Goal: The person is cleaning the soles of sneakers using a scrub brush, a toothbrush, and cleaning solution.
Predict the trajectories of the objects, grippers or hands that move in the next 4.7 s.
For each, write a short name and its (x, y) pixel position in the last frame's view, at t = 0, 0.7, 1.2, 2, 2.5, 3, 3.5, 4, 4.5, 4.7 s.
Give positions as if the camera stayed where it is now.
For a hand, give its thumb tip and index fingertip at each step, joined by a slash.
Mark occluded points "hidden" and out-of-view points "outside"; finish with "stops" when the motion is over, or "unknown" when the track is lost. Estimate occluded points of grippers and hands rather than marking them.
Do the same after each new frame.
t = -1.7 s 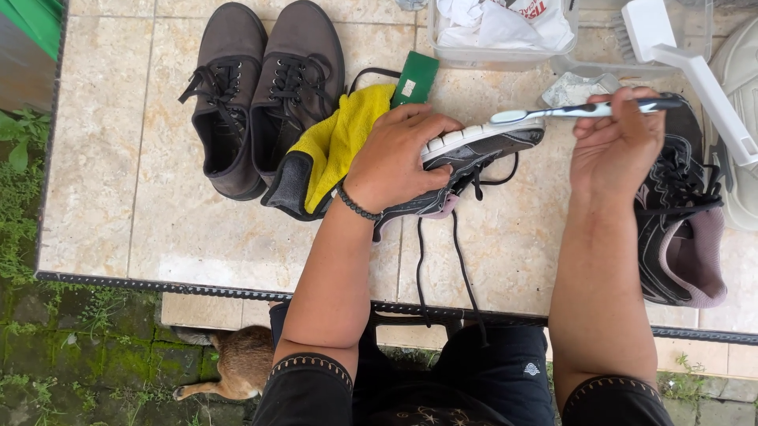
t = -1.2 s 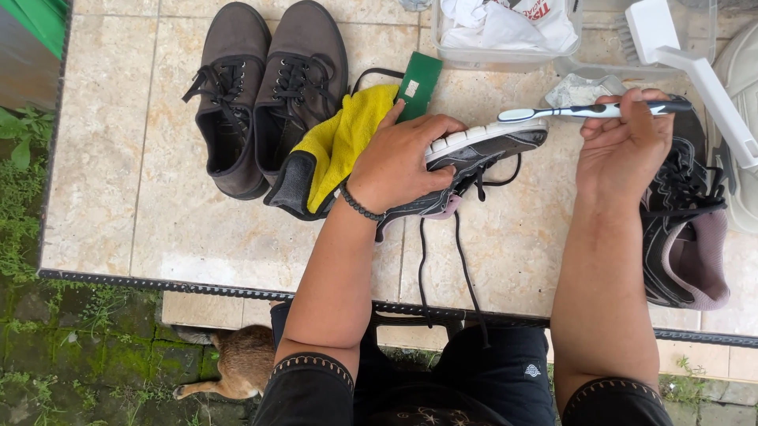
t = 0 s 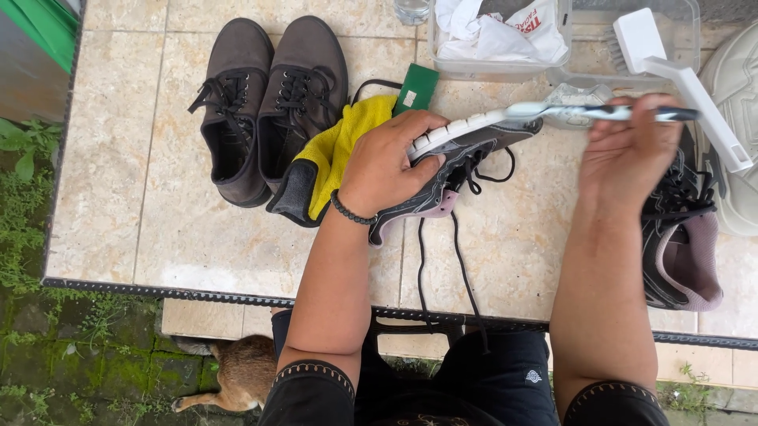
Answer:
black sneaker with pink lining and white sole: (450, 169) (445, 163) (445, 159) (447, 154) (454, 164) (450, 160) (445, 159) (440, 163) (435, 148) (435, 142)
blue and white toothbrush: (602, 112) (592, 105) (618, 96) (625, 100) (645, 116) (630, 133) (662, 105) (665, 114) (675, 75) (655, 77)
left hand: (439, 158)/(446, 131) (429, 150)/(433, 127) (425, 146)/(426, 121) (422, 145)/(422, 118) (438, 152)/(440, 119) (430, 143)/(431, 114) (422, 139)/(422, 114) (402, 137)/(410, 107) (393, 113)/(400, 86) (392, 108)/(396, 77)
right hand: (642, 96)/(660, 93) (635, 95)/(630, 103) (664, 97)/(656, 96) (666, 100)/(660, 96) (702, 115)/(708, 105) (696, 139)/(723, 116) (720, 116)/(725, 111) (732, 121)/(708, 115) (710, 102)/(703, 92) (663, 94)/(667, 80)

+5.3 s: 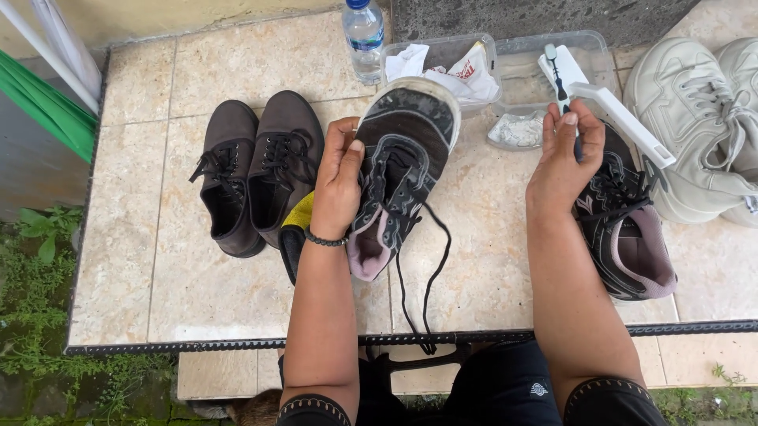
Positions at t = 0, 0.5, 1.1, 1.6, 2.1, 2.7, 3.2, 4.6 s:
black sneaker with pink lining and white sole: (399, 178) (385, 177) (396, 177) (390, 172) (380, 183) (403, 193) (408, 229) (403, 259)
blue and white toothbrush: (563, 99) (547, 106) (563, 94) (565, 98) (577, 96) (548, 120) (582, 152) (505, 152)
left hand: (351, 142)/(364, 125) (337, 147)/(341, 111) (391, 166)/(358, 109) (379, 156)/(356, 108) (356, 161)/(349, 114) (374, 152)/(378, 143) (401, 177)/(388, 178) (377, 212)/(436, 178)
right hand: (574, 118)/(575, 106) (566, 132)/(565, 123) (567, 128)/(575, 125) (568, 133)/(581, 129) (603, 102)/(605, 99) (580, 131)/(579, 125) (624, 165)/(624, 157) (523, 145)/(526, 140)

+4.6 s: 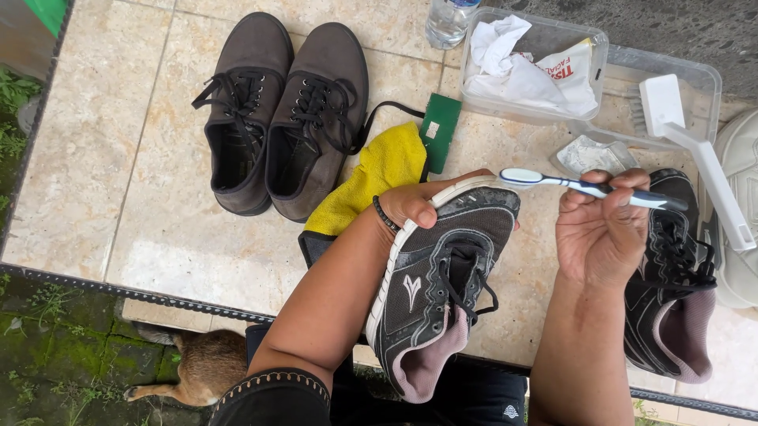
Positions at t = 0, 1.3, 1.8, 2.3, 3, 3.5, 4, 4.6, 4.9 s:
blue and white toothbrush: (592, 189) (597, 174) (605, 174) (607, 185) (596, 190) (613, 190) stops
left hand: (433, 221)/(506, 196) (482, 197)/(504, 182) (498, 203)/(467, 172) (506, 220)/(460, 194) (509, 221)/(461, 205) stops
right hand: (619, 190)/(624, 185) (619, 170)/(630, 172) (618, 167)/(629, 167) (619, 179)/(636, 174) (603, 180)/(621, 181) (622, 182)/(637, 184) (608, 182)/(624, 185) (610, 181)/(629, 182) (612, 181)/(630, 184)

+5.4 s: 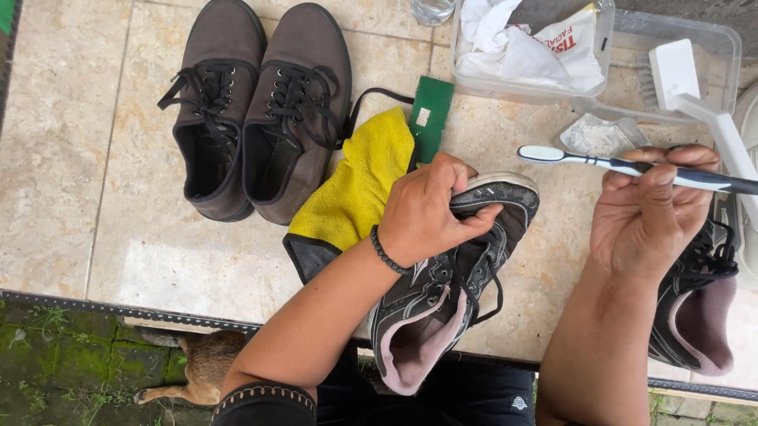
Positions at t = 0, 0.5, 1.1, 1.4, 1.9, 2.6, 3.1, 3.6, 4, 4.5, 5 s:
blue and white toothbrush: (640, 169) (609, 173) (609, 170) (624, 170) (612, 173) (619, 170) (601, 170) (579, 169) (600, 170) (572, 169) (603, 172)
left hand: (498, 208)/(455, 184) (503, 208)/(462, 181) (504, 210)/(465, 184) (506, 214)/(465, 188) (488, 202)/(436, 176) (484, 198)/(436, 177) (484, 200)/(431, 180) (481, 200)/(430, 180) (481, 198)/(430, 180) (483, 202)/(434, 183) (488, 203)/(439, 184)
right hand: (663, 164)/(682, 158) (613, 162)/(634, 158) (618, 159)/(634, 153) (640, 156)/(652, 151) (625, 165)/(644, 162) (630, 159)/(659, 160) (611, 161)/(636, 160) (596, 166)/(603, 172) (612, 160)/(630, 166) (591, 166)/(602, 164) (615, 165)/(635, 163)

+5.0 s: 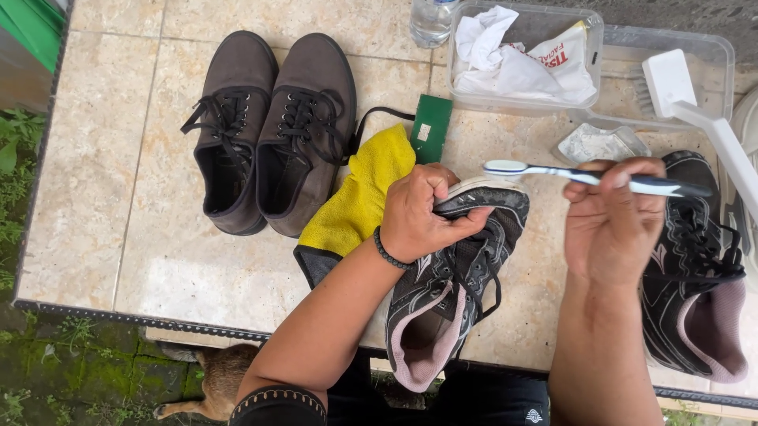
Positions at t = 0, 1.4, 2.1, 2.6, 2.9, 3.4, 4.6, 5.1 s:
blue and white toothbrush: (597, 179) (616, 184) (587, 184) (612, 184) (609, 185) (578, 184) (586, 184) (601, 180)
left hand: (487, 212)/(438, 195) (472, 202)/(423, 182) (467, 200)/(421, 185) (465, 197)/(418, 181) (466, 197)/(419, 182) (469, 199)/(421, 182) (473, 201)/(427, 184) (472, 196)/(423, 179)
right hand: (609, 172)/(627, 169) (635, 175)/(651, 181) (597, 180)/(620, 181) (631, 176)/(649, 182) (624, 177)/(643, 185) (595, 183)/(615, 179) (591, 179)/(609, 182) (618, 175)/(636, 179)

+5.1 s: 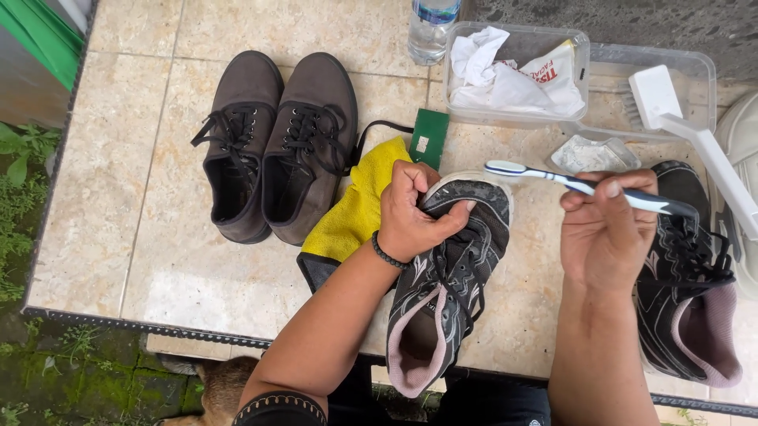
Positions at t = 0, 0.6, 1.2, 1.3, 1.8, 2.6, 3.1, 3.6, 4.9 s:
blue and white toothbrush: (590, 188) (594, 185) (560, 198) (547, 195) (559, 201) (558, 204) (560, 201) (579, 206) (583, 205)
left hand: (467, 204)/(420, 188) (462, 199)/(418, 185) (432, 177)/(393, 173) (436, 180)/(399, 175) (437, 182)/(399, 178) (447, 188)/(406, 181) (436, 180)/(398, 175) (449, 191)/(408, 182) (459, 195)/(415, 186)
right hand: (605, 183)/(622, 186) (599, 180)/(615, 183) (559, 202)/(577, 201) (544, 203)/(563, 198) (558, 206)/(575, 205) (555, 211)/(573, 207) (557, 207)/(577, 204) (577, 210)/(597, 204) (584, 205)/(601, 202)

